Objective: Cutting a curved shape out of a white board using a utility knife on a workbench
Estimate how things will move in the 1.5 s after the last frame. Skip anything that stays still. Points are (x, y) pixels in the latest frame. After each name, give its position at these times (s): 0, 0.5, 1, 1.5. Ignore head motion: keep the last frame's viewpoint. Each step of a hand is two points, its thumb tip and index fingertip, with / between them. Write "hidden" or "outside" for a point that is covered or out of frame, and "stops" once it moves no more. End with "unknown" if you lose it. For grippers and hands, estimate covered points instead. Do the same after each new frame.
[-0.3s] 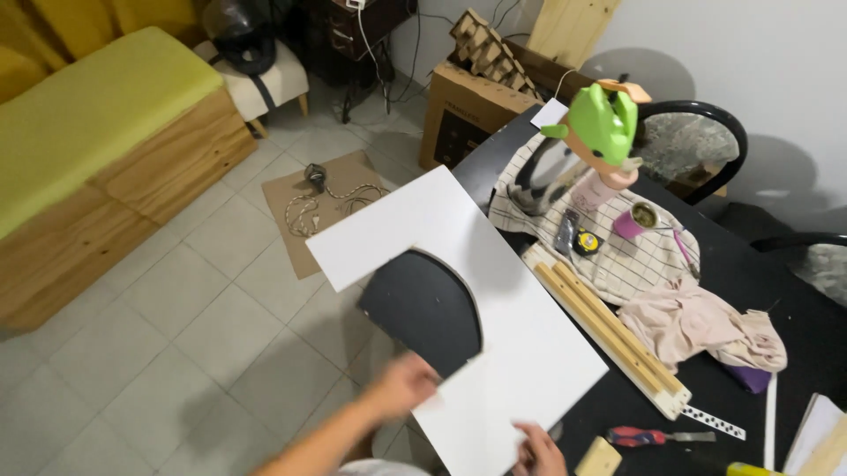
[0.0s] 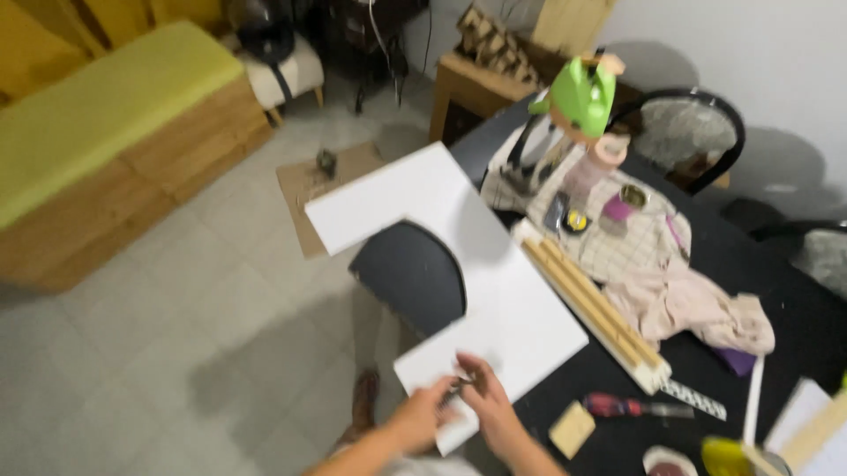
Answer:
utility knife: (455, 387) (313, 413) (349, 419) (370, 390)
left hand: (459, 416)/(461, 382) (315, 412)/(320, 415) (344, 428)/(346, 429) (369, 394)/(368, 401)
right hand: (461, 386)/(461, 357) (419, 379)/(410, 358) (394, 367)/(397, 365) (416, 359)/(414, 355)

